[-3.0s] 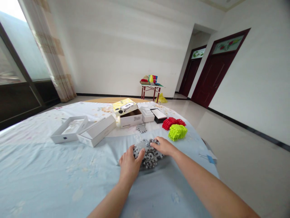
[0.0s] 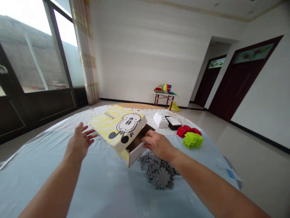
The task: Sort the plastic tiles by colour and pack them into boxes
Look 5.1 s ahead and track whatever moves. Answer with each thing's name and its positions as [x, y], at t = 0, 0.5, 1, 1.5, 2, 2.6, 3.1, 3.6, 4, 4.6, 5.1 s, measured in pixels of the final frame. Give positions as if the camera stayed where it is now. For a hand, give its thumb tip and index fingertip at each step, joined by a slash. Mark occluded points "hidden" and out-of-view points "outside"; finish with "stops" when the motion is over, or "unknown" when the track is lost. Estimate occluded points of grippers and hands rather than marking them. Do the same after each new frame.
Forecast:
yellow and white cardboard shoebox: [134, 147] [95, 171] [92, 183] [101, 169] [112, 164] [116, 165] [114, 167] [109, 179] [105, 184] [117, 166] [128, 161]
yellow cartoon shoebox lid: [119, 125] [80, 122] [83, 128] [85, 133] stops
handful of grey plastic tiles: hidden hidden hidden hidden hidden [157, 164] [158, 161] [159, 162] [159, 161] [162, 154] [154, 139]
left hand: [86, 125]/[91, 128] [43, 135]/[38, 136] unknown
right hand: [144, 146]/[142, 142] [124, 180]/[119, 175] [126, 191]/[119, 186] [139, 170]/[130, 163] [162, 178]/[157, 157] [158, 183]/[155, 162] [158, 174]/[158, 161] [158, 172]/[158, 160] [159, 171]/[159, 159] [162, 158]/[164, 148] [155, 142]/[155, 136]

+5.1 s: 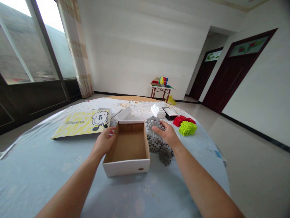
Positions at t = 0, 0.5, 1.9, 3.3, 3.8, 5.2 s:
handful of grey plastic tiles: [153, 126] [126, 144] [126, 144] hidden hidden hidden
handful of grey plastic tiles: hidden hidden [158, 142] [129, 131] [127, 146] hidden
right hand: [154, 128]/[154, 124] [140, 126]/[143, 116] [161, 145]/[155, 139] [132, 136]/[130, 123] [167, 129]/[166, 126] [164, 132]/[163, 129]

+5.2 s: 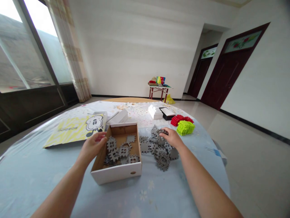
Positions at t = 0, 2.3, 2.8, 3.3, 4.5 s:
grey plastic tile: [162, 133] [164, 141] [163, 140] [168, 146] [169, 142]
right hand: [160, 134]/[160, 130] [165, 146]/[167, 138] [164, 141]/[165, 138] [168, 151]/[166, 141] [165, 142]/[165, 138]

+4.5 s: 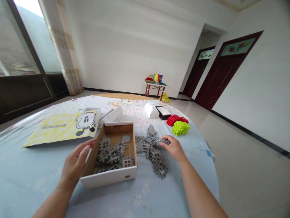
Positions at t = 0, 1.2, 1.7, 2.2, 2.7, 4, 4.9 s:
grey plastic tile: [164, 142] [117, 160] [117, 160] [117, 160] [117, 160] [117, 160] hidden
grey plastic tile: hidden hidden hidden [153, 134] [154, 139] [140, 130] hidden
left hand: [90, 147]/[95, 142] [90, 147]/[96, 142] [90, 146]/[94, 142] [95, 140]/[94, 137] [97, 139]/[97, 136] stops
right hand: [161, 143]/[161, 139] [144, 131]/[144, 127] [154, 134]/[154, 129] [152, 137]/[151, 131] [155, 145]/[151, 135] [140, 136]/[141, 125] [151, 157]/[146, 147]

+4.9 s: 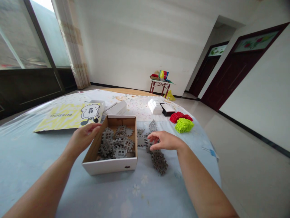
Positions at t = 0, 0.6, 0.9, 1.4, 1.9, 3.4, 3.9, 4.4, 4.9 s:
grey plastic tile: hidden [156, 152] [156, 147] [156, 133] [122, 133] hidden hidden hidden hidden
handful of grey plastic tiles: hidden hidden hidden hidden hidden [146, 125] [107, 142] hidden hidden
left hand: [101, 128]/[101, 126] [100, 129]/[101, 126] [101, 128]/[101, 126] [101, 129]/[101, 126] [100, 128]/[101, 126] [91, 126]/[93, 124] stops
right hand: [151, 151]/[147, 140] [157, 161]/[152, 148] [155, 152]/[154, 149] [156, 134]/[159, 131] [140, 124]/[141, 119] [141, 127]/[143, 122] [131, 122]/[131, 115] [136, 141]/[138, 134] [136, 146]/[136, 132]

